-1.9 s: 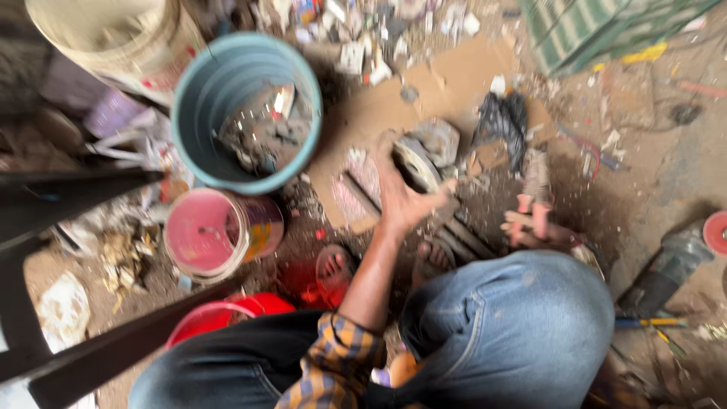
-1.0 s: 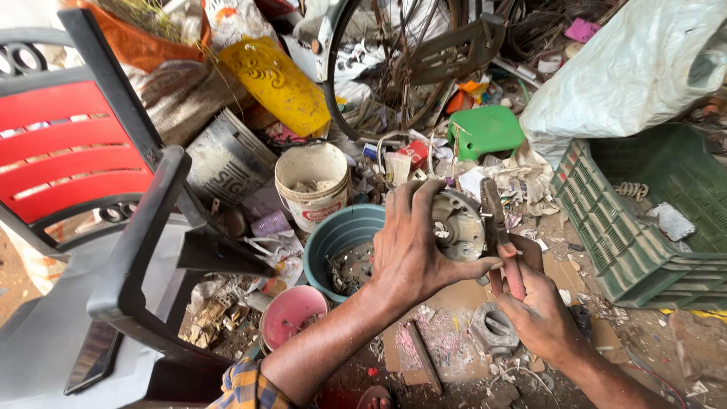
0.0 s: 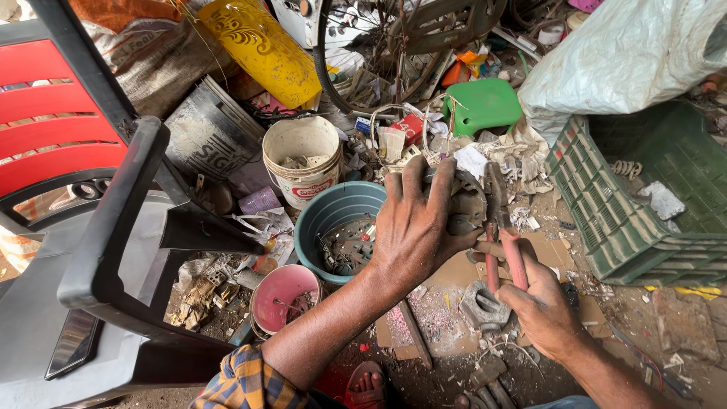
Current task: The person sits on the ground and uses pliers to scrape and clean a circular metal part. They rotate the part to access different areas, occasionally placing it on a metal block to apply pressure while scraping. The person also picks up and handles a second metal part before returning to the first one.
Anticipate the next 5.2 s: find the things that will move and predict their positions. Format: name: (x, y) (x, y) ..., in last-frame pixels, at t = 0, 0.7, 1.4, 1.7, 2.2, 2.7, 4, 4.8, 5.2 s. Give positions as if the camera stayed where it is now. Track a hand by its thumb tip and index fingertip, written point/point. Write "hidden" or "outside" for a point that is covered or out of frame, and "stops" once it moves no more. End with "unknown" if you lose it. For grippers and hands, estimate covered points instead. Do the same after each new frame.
pliers with red handles: (500, 224) (490, 232) (485, 249) (488, 247) (490, 244) (491, 243) (496, 239) (520, 244) (512, 253)
round metal housing with holes: (457, 204) (452, 204) (445, 210) (447, 210) (451, 209) (450, 210) (458, 210) (473, 234) (468, 250)
left hand: (474, 243)/(447, 159) (451, 222)/(461, 180) (434, 232)/(462, 210) (433, 231)/(463, 211) (440, 234)/(460, 201) (445, 236)/(457, 201) (465, 234)/(452, 192) (488, 241)/(453, 190) (461, 222)/(455, 217)
right hand: (501, 292)/(497, 235) (490, 298)/(482, 247) (485, 309)/(464, 282) (493, 313)/(465, 283) (495, 310)/(470, 275) (494, 305)/(476, 266) (496, 285)/(491, 254) (507, 271)/(514, 272) (509, 284)/(515, 286)

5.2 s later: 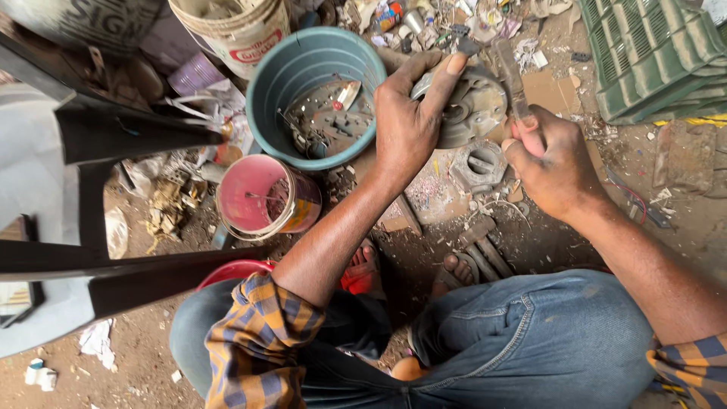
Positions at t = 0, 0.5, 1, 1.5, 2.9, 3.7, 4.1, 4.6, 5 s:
pliers with red handles: (518, 100) (516, 112) (523, 93) (532, 108) (530, 125) (521, 119) (536, 97) (538, 113) (561, 86)
round metal housing with holes: (463, 105) (457, 123) (467, 98) (467, 103) (456, 156) (453, 101) (468, 84) (462, 147) (483, 93)
left hand: (456, 64)/(445, 57) (436, 66)/(459, 102) (492, 164)/(471, 60) (459, 91)/(469, 78) (436, 87)/(472, 123) (410, 54)/(454, 58) (493, 156)/(454, 35) (458, 99)/(484, 110) (497, 159)/(469, 50)
right hand: (511, 142)/(518, 143) (518, 144)/(521, 138) (527, 131)/(534, 119) (535, 132)/(541, 121) (535, 121)/(544, 110) (536, 126)/(540, 114) (538, 126)/(541, 117) (549, 115)/(550, 106) (562, 109)/(568, 94)

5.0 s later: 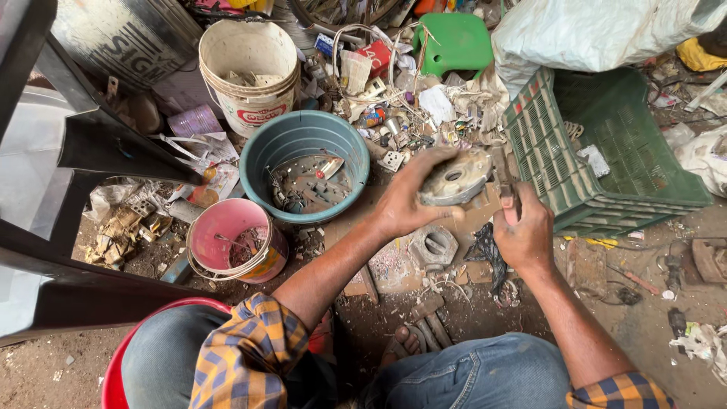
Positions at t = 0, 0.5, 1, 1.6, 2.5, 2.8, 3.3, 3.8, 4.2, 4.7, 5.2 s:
pliers with red handles: (504, 187) (479, 195) (494, 205) (513, 193) (483, 195) (488, 195) (479, 214) (483, 203) (479, 212) (486, 198) (485, 199)
round metal housing with holes: (454, 178) (436, 181) (440, 209) (461, 184) (444, 190) (438, 195) (430, 199) (440, 195) (426, 221) (435, 197) (441, 184)
left hand: (460, 228)/(448, 148) (417, 152)/(432, 140) (439, 182)/(447, 180) (461, 201)/(447, 157) (427, 186)/(430, 179) (412, 184)/(426, 171) (411, 172)/(418, 172) (457, 222)/(429, 168) (417, 189)/(438, 196) (444, 220)/(439, 171) (438, 226)/(404, 157)
right hand: (504, 204)/(508, 194) (483, 207)/(485, 200) (500, 212)/(502, 200) (510, 215)/(514, 210) (488, 214)/(497, 207) (494, 216)/(501, 205) (484, 224)/(488, 213) (488, 228)/(492, 219) (484, 220)/(491, 208) (491, 224)/(492, 213) (485, 223)/(488, 218)

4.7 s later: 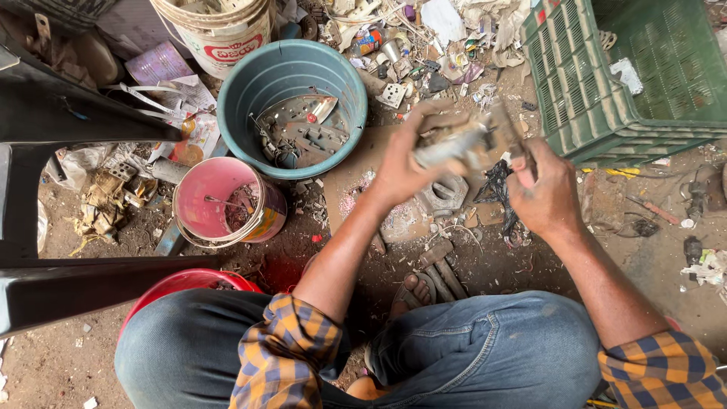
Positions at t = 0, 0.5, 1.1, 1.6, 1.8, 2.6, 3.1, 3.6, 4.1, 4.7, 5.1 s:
pliers with red handles: (510, 141) (508, 142) (497, 157) (501, 171) (492, 169) (518, 142) (501, 153) (496, 158) (514, 138) (504, 146) (502, 151)
round metal housing with holes: (451, 145) (459, 130) (437, 161) (449, 156) (438, 168) (459, 144) (448, 143) (434, 170) (455, 145) (453, 142) (456, 161)
left hand: (463, 176)/(454, 111) (457, 183)/(412, 97) (410, 129)/(451, 146) (434, 129)/(434, 115) (396, 130)/(438, 130) (439, 175)/(445, 102) (405, 135)/(436, 115) (421, 134)/(452, 153) (444, 166)/(446, 130) (435, 169)/(435, 122) (429, 159)/(437, 138)
right hand: (514, 172)/(517, 158) (508, 170)/(511, 164) (507, 168)/(518, 155) (510, 179)/(515, 161) (500, 181)/(504, 161) (522, 169)/(529, 157) (505, 176)/(511, 164) (503, 174)/(515, 155) (524, 169)/(536, 153) (513, 179)/(518, 164) (512, 182)/(518, 163)

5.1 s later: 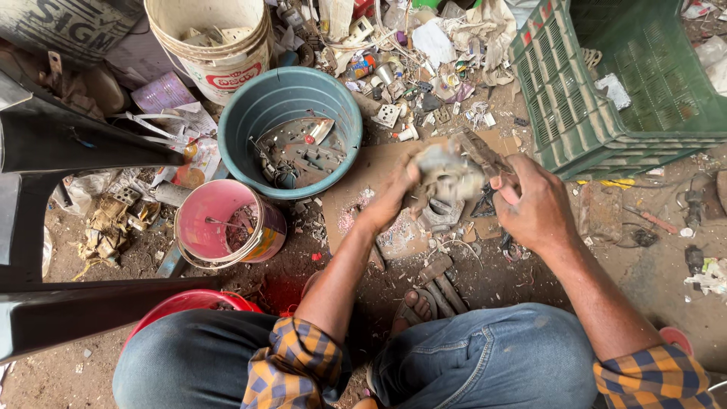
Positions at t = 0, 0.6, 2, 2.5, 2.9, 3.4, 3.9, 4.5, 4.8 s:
pliers with red handles: (488, 161) (505, 156) (486, 162) (464, 179) (472, 172) (469, 182) (469, 177) (466, 182) (468, 176)
round metal housing with holes: (445, 173) (438, 157) (426, 170) (424, 179) (420, 191) (424, 178) (432, 197) (427, 181) (426, 179)
left hand: (418, 172)/(427, 151) (409, 180)/(419, 142) (392, 189)/(417, 154) (392, 168)/(414, 149) (389, 166)/(432, 183) (396, 166)/(424, 191) (410, 185)/(432, 184) (389, 178)/(419, 182) (383, 185)/(415, 179)
right hand: (501, 191)/(504, 172) (508, 186)/(512, 170) (497, 191)/(504, 168) (484, 204)/(489, 175) (489, 201)/(493, 183) (485, 207)/(488, 176) stops

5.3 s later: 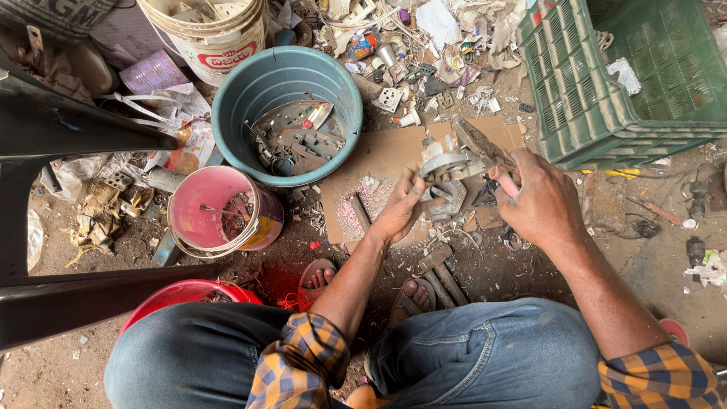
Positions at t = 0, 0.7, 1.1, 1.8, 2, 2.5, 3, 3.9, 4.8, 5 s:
pliers with red handles: (488, 155) (483, 159) (476, 171) (475, 168) (476, 170) (478, 167) (501, 153) (479, 184) (482, 181) (477, 184)
round metal housing with holes: (446, 167) (432, 174) (432, 170) (424, 169) (434, 176) (439, 189) (411, 182) (423, 250) stops
left hand: (419, 181)/(432, 166) (386, 176)/(432, 151) (374, 160)/(436, 178) (372, 162)/(422, 161) (386, 174)/(421, 149) (411, 177)/(437, 172) (405, 185)/(407, 180) (461, 177)/(460, 180) (459, 178)/(451, 184) (458, 178)/(450, 187)
right hand: (502, 191)/(515, 162) (500, 192)/(512, 170) (493, 198)/(501, 172) (493, 200)/(505, 168) (493, 200)/(503, 166) (493, 198)/(503, 175) (509, 186)/(511, 168) (488, 208)/(489, 202) (498, 213)/(493, 205) (497, 213)/(486, 206)

